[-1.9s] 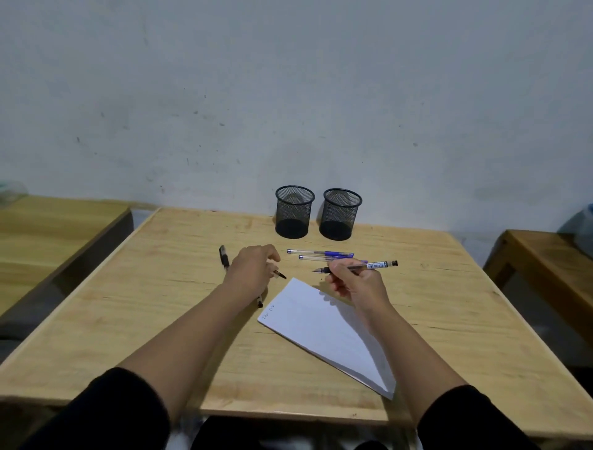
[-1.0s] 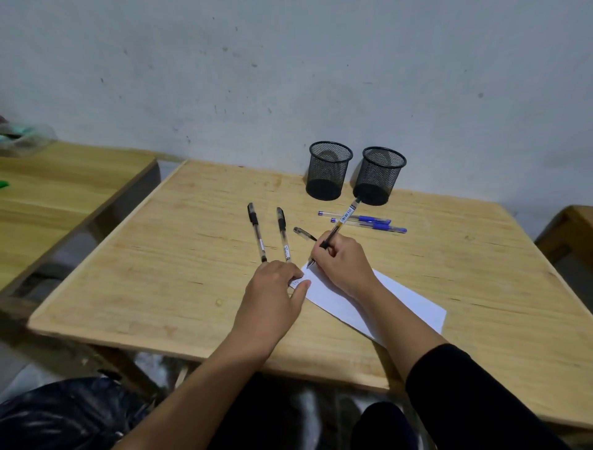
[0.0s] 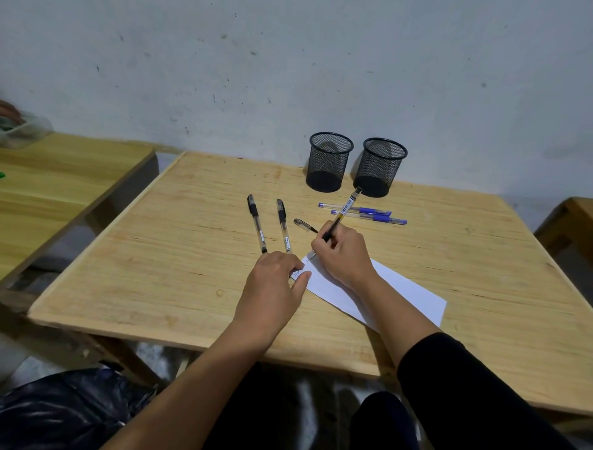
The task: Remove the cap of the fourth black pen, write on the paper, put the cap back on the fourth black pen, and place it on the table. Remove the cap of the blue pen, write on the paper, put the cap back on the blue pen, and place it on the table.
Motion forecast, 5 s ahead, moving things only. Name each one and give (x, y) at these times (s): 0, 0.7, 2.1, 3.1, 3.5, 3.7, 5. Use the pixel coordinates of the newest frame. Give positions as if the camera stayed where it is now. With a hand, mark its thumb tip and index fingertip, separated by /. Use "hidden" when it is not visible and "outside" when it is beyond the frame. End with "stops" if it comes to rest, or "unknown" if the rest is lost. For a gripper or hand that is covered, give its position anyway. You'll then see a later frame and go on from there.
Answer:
black gel pen: (337, 221) (384, 217) (385, 197) (273, 204) (265, 219) (262, 224) (269, 220)
black pen cap: (305, 225) (310, 226) (334, 205) (265, 179) (258, 198) (257, 206) hidden
left hand: (307, 266)/(301, 258) (308, 223)/(312, 219) (331, 203)/(343, 199) (242, 223)/(237, 212) (242, 228)/(236, 218) (243, 227)/(237, 217) (354, 213)/(354, 204)
right hand: (315, 239)/(315, 245) (359, 212)/(348, 223) (351, 199)/(354, 204) (288, 227)/(285, 228) (277, 232)/(279, 232) (274, 236)/(278, 237) (396, 218)/(395, 210)

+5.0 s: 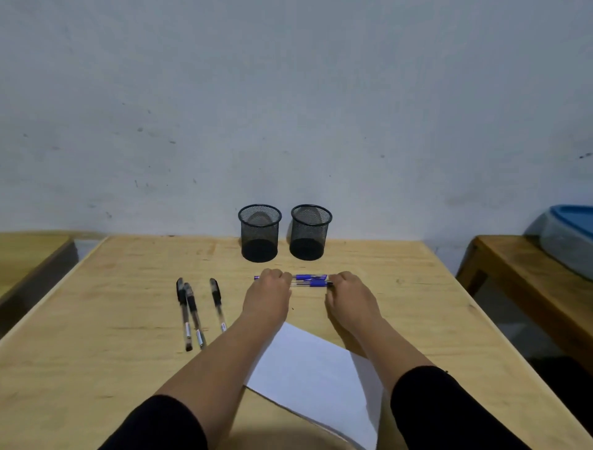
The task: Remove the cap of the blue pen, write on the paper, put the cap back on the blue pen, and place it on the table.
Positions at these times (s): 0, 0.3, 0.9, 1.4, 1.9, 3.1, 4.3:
blue gel pen: (302, 284) (304, 288) (319, 276) (293, 274) (317, 284) (317, 320) (299, 314)
blue pen cap: hidden hidden (328, 237) (252, 270) (271, 273) (260, 299) (260, 299)
left hand: (289, 284)/(289, 273) (284, 282)/(289, 278) (297, 259)/(296, 247) (262, 267)/(263, 265) (276, 269)/(280, 268) (263, 319)/(264, 310) (273, 365)/(261, 345)
right hand: (330, 283)/(329, 273) (328, 282)/(329, 276) (316, 256)/(311, 265) (300, 273)/(298, 271) (297, 273)/(295, 280) (297, 313)/(286, 314) (283, 326)/(281, 338)

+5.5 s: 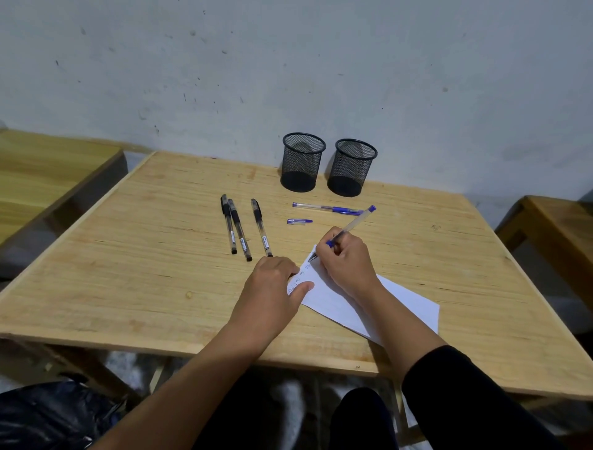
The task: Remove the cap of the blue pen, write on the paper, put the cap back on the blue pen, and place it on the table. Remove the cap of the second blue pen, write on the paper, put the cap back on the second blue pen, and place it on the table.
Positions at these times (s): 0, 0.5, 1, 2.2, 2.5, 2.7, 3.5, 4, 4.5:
blue gel pen: (343, 233) (377, 223) (364, 207) (338, 204) (382, 219) (398, 234) (375, 238) stops
blue pen cap: (299, 221) (303, 221) (311, 214) (316, 180) (369, 188) (382, 206) hidden hidden hidden
blue gel pen: (328, 208) (328, 208) (328, 208) (328, 208) (328, 208) (328, 208) (328, 208) (328, 207) (363, 180)
blue pen cap: hidden hidden hidden hidden hidden hidden hidden (354, 208) (387, 162)
left hand: (311, 276)/(299, 260) (298, 221)/(299, 209) (304, 210)/(307, 211) (314, 174)/(325, 169) (351, 212)/(349, 199) (350, 247)/(341, 234) (328, 213)/(323, 202) (311, 200)/(312, 198) (337, 195)/(342, 194)
right hand: (321, 244)/(319, 251) (354, 216)/(346, 218) (343, 210)/(340, 211) (350, 228)/(349, 224) (381, 243)/(375, 239) (398, 252)/(390, 260) (372, 222)/(372, 215) (347, 207)/(345, 205) (358, 176)/(355, 181)

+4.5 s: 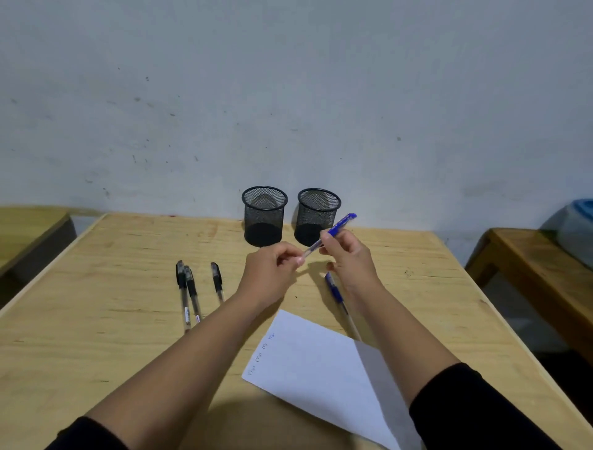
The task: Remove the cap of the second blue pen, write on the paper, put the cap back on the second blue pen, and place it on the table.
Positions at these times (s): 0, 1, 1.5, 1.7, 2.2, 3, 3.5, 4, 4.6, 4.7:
blue gel pen: (325, 238) (340, 284) (387, 290) (370, 303) (363, 305) (311, 294) (311, 293) (313, 292) (342, 277) (348, 276)
blue pen cap: (347, 219) (281, 274) (268, 272) (280, 288) (286, 290) stops
left hand: (301, 255)/(305, 254) (284, 266)/(294, 266) (265, 271)/(271, 269) (282, 288)/(284, 286) (280, 288)/(283, 285) (279, 337)/(272, 319) (280, 337)/(271, 319) (279, 336)/(271, 317) (277, 299)/(277, 284) (281, 289)/(282, 272)
right hand: (320, 234)/(317, 240) (317, 274)/(314, 282) (358, 278)/(356, 287) (342, 292)/(342, 301) (337, 296)/(326, 295) (291, 307)/(289, 316) (289, 310)/(286, 318) (290, 305)/(291, 313) (314, 282)/(311, 284) (322, 275)/(318, 281)

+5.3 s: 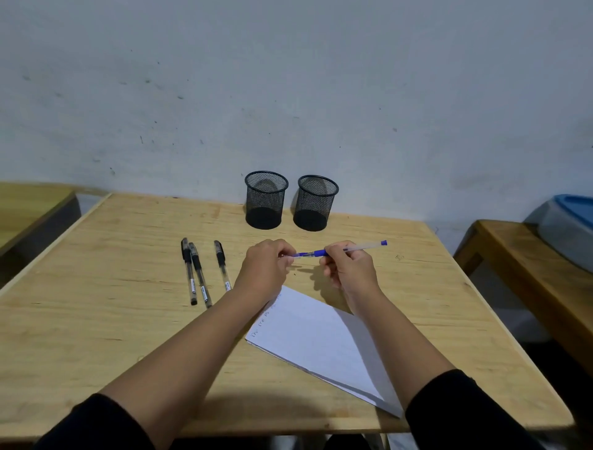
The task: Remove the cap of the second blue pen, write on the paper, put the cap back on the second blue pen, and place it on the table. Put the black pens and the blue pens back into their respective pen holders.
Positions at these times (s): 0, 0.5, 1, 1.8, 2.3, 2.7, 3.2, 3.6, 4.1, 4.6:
black gel pen: (200, 275) (200, 275) (200, 275) (200, 275) (200, 275) (203, 251) (221, 247) (227, 250) (252, 190) (259, 106)
blue gel pen: (327, 298) (327, 298) (327, 298) (327, 298) (327, 298) (332, 271) (320, 257) (318, 263) (330, 191) (307, 83)
blue gel pen: (346, 249) (338, 246) (309, 257) (331, 285) (323, 293) (316, 278) (315, 270) (312, 272) (318, 222) (302, 134)
blue pen cap: (296, 255) (293, 255) (269, 245) (320, 265) hidden hidden hidden hidden hidden hidden
pair of black gel pens: (207, 270) (207, 270) (207, 270) (207, 270) (207, 270) (210, 253) (222, 247) (227, 249) (253, 188) (260, 103)
left hand: (289, 252)/(294, 251) (288, 250)/(301, 254) (272, 236)/(284, 236) (302, 290)/(295, 278) (253, 262)/(242, 251) (243, 259)/(217, 241) (230, 260)/(216, 239) (229, 262)/(228, 232) (256, 205)/(247, 179) (263, 128)/(247, 106)
right hand: (327, 247)/(326, 251) (318, 244)/(321, 251) (325, 265)/(322, 261) (346, 294)/(340, 294) (327, 279)/(345, 261) (308, 276)/(329, 258) (314, 268)/(321, 265) (315, 269)/(319, 264) (319, 226)/(315, 215) (302, 138)/(302, 126)

